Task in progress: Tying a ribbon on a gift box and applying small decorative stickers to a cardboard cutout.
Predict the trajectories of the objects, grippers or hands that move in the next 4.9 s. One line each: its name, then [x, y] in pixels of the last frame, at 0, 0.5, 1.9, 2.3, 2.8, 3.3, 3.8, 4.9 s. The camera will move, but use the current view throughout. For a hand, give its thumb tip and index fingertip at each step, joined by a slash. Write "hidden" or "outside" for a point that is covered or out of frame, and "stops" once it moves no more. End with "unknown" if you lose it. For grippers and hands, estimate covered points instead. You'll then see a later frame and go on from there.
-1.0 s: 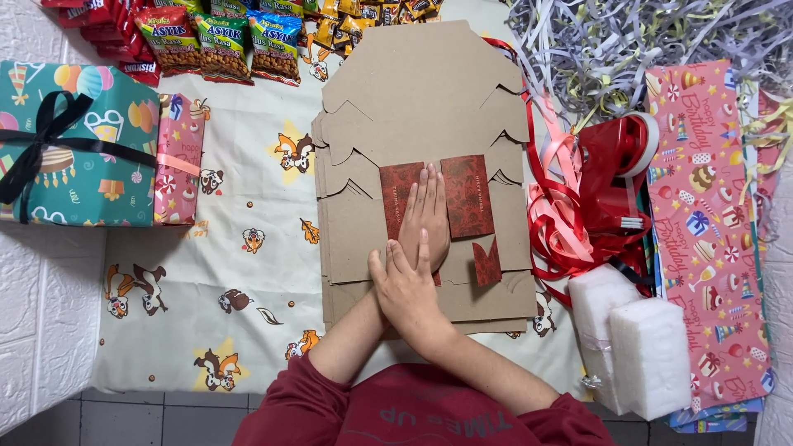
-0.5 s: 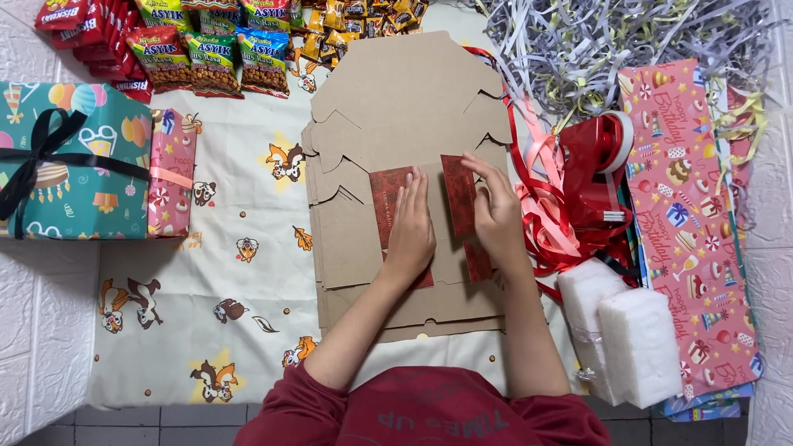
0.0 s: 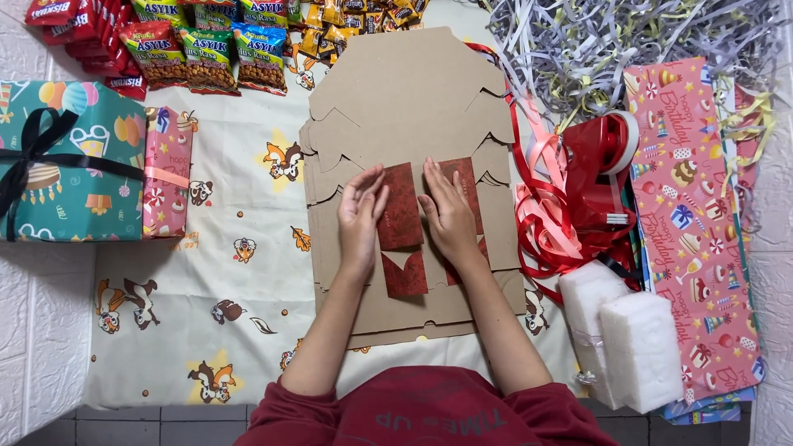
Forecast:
brown cardboard box cutout with red patterned flaps: [411, 177] [412, 174] [411, 201] [410, 200] [409, 199] stops
left hand: [373, 198]/[376, 170] [409, 198]/[378, 166] [459, 215]/[462, 179] [457, 215]/[460, 178] [454, 215]/[459, 177] [453, 216]/[433, 153] [431, 192]/[440, 155] [475, 136]/[453, 87]
right hand: [417, 196]/[422, 165] [413, 200]/[421, 166] [510, 194]/[521, 158] [507, 174]/[518, 144] [501, 166]/[547, 132] [457, 188]/[483, 149] [437, 194]/[461, 158] [482, 214]/[473, 161]

